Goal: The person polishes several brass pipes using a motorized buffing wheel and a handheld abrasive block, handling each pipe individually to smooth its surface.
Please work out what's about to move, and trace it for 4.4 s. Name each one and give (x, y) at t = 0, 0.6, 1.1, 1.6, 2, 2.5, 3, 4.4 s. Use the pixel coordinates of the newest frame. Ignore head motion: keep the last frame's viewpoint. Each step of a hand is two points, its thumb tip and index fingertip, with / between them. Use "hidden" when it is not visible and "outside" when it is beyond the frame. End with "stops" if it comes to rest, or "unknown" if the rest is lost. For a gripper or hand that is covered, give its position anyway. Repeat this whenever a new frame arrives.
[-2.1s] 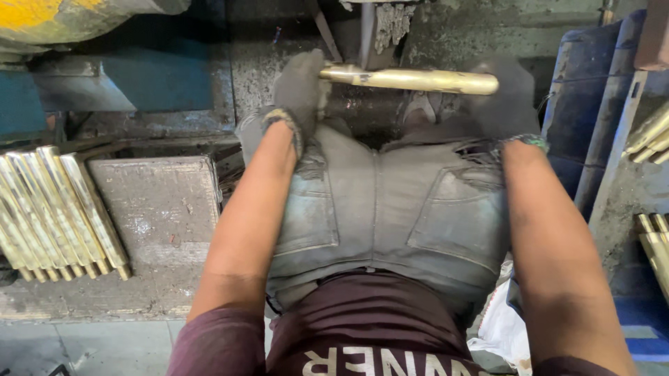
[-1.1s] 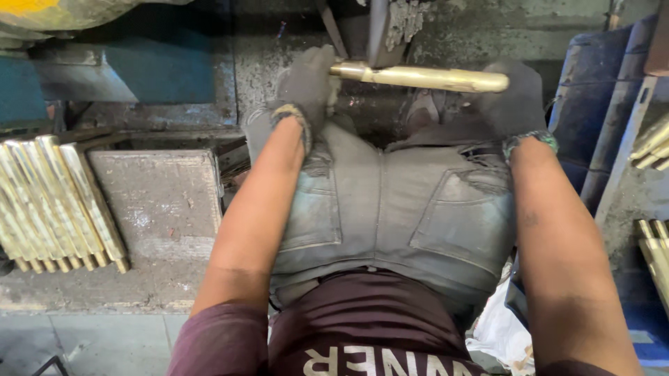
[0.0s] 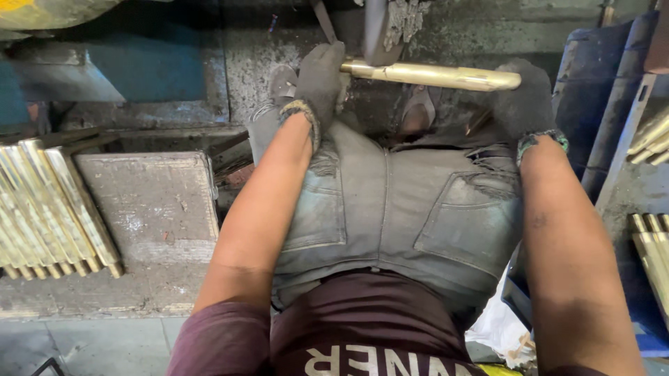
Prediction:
brass pipe with lever handle: (431, 75) (384, 70) (432, 76) (382, 71) (434, 72) (379, 68) (446, 69) (421, 66)
left hand: (340, 44)/(344, 60) (292, 41)/(300, 54) (341, 44)/(347, 57) (293, 43)/(300, 54) (344, 41)/(348, 54) (286, 42)/(295, 52) (355, 38)/(361, 53) (333, 39)/(340, 53)
right hand: (483, 90)/(494, 80) (437, 93)/(450, 76) (476, 98)/(488, 85) (436, 96)/(444, 86) (486, 94)/(487, 81) (434, 87)/(437, 77) (495, 91)/(490, 88) (483, 78)/(477, 82)

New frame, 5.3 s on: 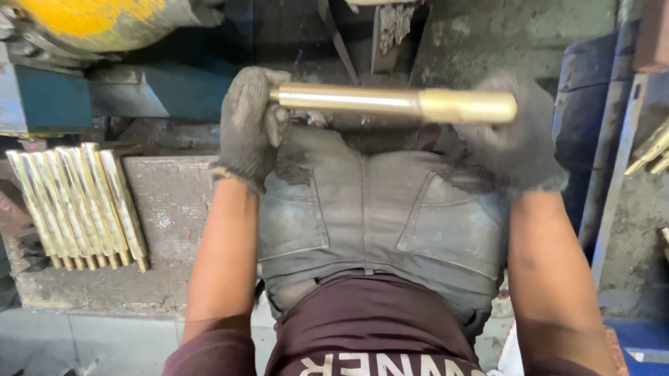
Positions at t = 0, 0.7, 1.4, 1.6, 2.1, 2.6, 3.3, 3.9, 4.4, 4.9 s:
brass pipe with lever handle: (392, 102) (365, 113) (415, 89) (420, 86) (407, 89) (404, 95) (416, 97) (424, 92) (443, 105) (455, 102)
reddish-brown abrasive block: (653, 40) (628, 15) (393, 122) (385, 114) (437, 97) outside (644, 36) stops
left hand: (260, 73)/(278, 84) (289, 94)/(295, 108) (341, 74)/(345, 88) (347, 72)/(350, 86) (336, 73)/(339, 90) (321, 77)/(328, 91) (340, 88)/(339, 89) (339, 68)/(351, 83) (358, 64)/(370, 90) (368, 61)/(380, 84)
right hand: (449, 112)/(469, 101) (594, 30)/(667, 2) (388, 118)/(382, 123) (385, 103)/(373, 114) (422, 103)/(432, 72) (627, 32)/outside (462, 114)/(470, 100) (475, 106)/(484, 99) (510, 112)/(512, 99) (516, 115)/(525, 102)

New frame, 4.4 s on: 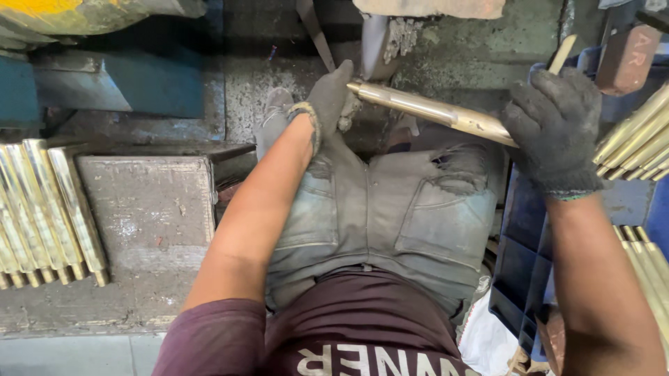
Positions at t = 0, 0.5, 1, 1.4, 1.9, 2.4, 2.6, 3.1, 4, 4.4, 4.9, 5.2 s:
brass pipe with lever handle: (435, 111) (446, 107) (450, 111) (448, 109) (448, 117) (442, 102) (445, 103) (442, 100) (425, 215) (432, 225) (441, 196) (438, 119)
left hand: (348, 60)/(359, 88) (356, 57)/(368, 82) (357, 56)/(372, 77) (356, 58)/(370, 82) (347, 58)/(362, 84) (355, 58)/(365, 85) (356, 58)/(364, 84) (352, 58)/(362, 83) (478, 75)/(490, 95) (490, 92)/(506, 115) (384, 87)/(388, 105) (351, 60)/(361, 90)
right hand: (503, 123)/(508, 111) (507, 126)/(518, 115) (486, 145)/(511, 140) (500, 136)/(492, 140) (490, 155)/(499, 147) (498, 117)/(520, 101) (488, 131)/(513, 110) (488, 115)/(482, 120) (379, 282)/(409, 289) (390, 291)/(408, 291) (475, 248)/(490, 239) (516, 136)/(522, 131)

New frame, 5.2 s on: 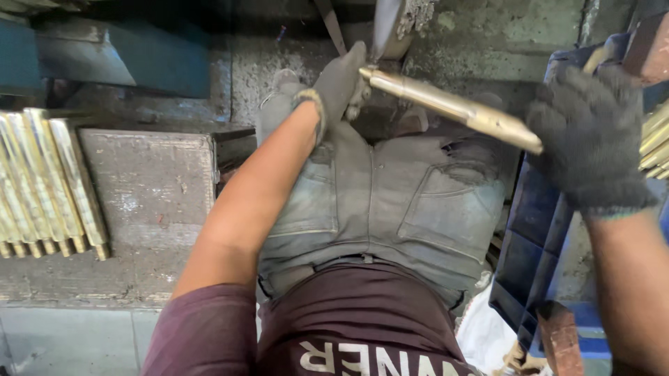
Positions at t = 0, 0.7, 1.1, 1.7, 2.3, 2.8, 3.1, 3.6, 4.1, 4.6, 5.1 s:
brass pipe with lever handle: (450, 107) (462, 92) (455, 85) (432, 188) (436, 198) (424, 189) (437, 140) (427, 77) (419, 71) (423, 69) (415, 71)
left hand: (360, 45)/(370, 77) (366, 37)/(375, 67) (362, 38)/(371, 68) (454, 35)/(464, 63) (494, 56)/(501, 76) (445, 53)/(461, 76) (348, 53)/(363, 65) (340, 41)/(348, 61) (333, 38)/(343, 53) (330, 39)/(339, 59) (324, 35)/(334, 52)
right hand: (530, 123)/(537, 118) (501, 119)/(532, 111) (512, 90)/(505, 102) (399, 259)/(430, 259) (416, 285)/(425, 275) (423, 269)/(432, 259) (494, 176)/(506, 166) (486, 79)/(492, 72) (463, 93)/(468, 83) (475, 90)/(471, 86) (468, 79)/(477, 69)

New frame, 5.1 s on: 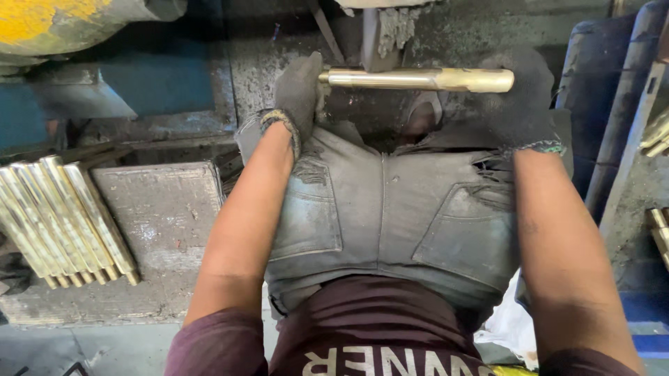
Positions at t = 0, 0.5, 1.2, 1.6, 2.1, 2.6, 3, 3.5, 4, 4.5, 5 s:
brass pipe with lever handle: (416, 79) (410, 67) (418, 104) (404, 91) (398, 80) (397, 77) (396, 85) (386, 78) (381, 70) (379, 83) (371, 76)
left hand: (317, 53)/(329, 68) (318, 50)/(326, 66) (302, 60)/(321, 77) (309, 60)/(320, 74) (305, 54)/(314, 68) (302, 53)/(314, 68) (293, 54)/(309, 69) (292, 52)/(304, 66) (287, 50)/(299, 62) (274, 53)/(287, 69) (274, 49)/(281, 60)
right hand: (476, 82)/(485, 70) (466, 81)/(460, 69) (472, 116)/(493, 102) (465, 87)/(471, 82) (455, 94)/(458, 81) (449, 95)/(447, 91) (451, 85)/(465, 75) (436, 92)/(447, 81) (436, 85)/(432, 87) (433, 86)/(444, 74) (418, 91)/(428, 77)

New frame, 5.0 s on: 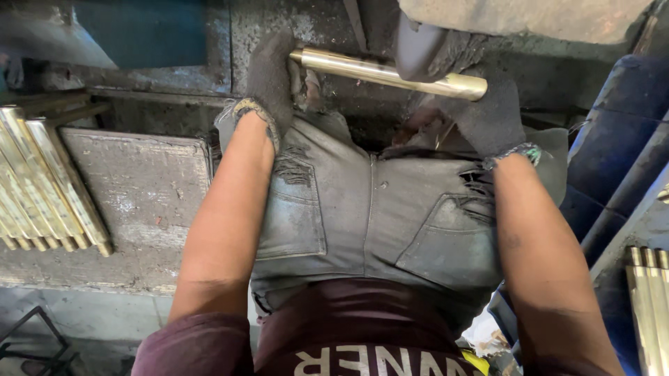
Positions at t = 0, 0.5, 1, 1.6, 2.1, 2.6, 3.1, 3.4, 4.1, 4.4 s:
brass pipe with lever handle: (389, 75) (382, 68) (401, 175) (444, 232) (444, 243) (417, 243) (323, 148) (329, 123) (331, 109) (324, 110)
reddish-brown abrasive block: hidden hidden hidden outside outside outside outside (608, 158) (396, 128) (405, 140)
left hand: (284, 32)/(291, 45) (280, 26)/(293, 42) (267, 41)/(293, 51) (489, 33)/(493, 58) (529, 62)/(544, 77) (383, 121)/(396, 108) (200, 141)/(215, 155) (223, 121)/(238, 135) (232, 113)/(245, 130) (223, 114)/(236, 131)
right hand: (438, 98)/(450, 82) (445, 93)/(439, 97) (440, 235)/(479, 237) (382, 316)/(429, 348) (380, 303)/(418, 323) (426, 290)/(455, 296) (666, 54)/outside (616, 178)/(624, 108) (388, 117)/(369, 105) (390, 138)/(377, 104)

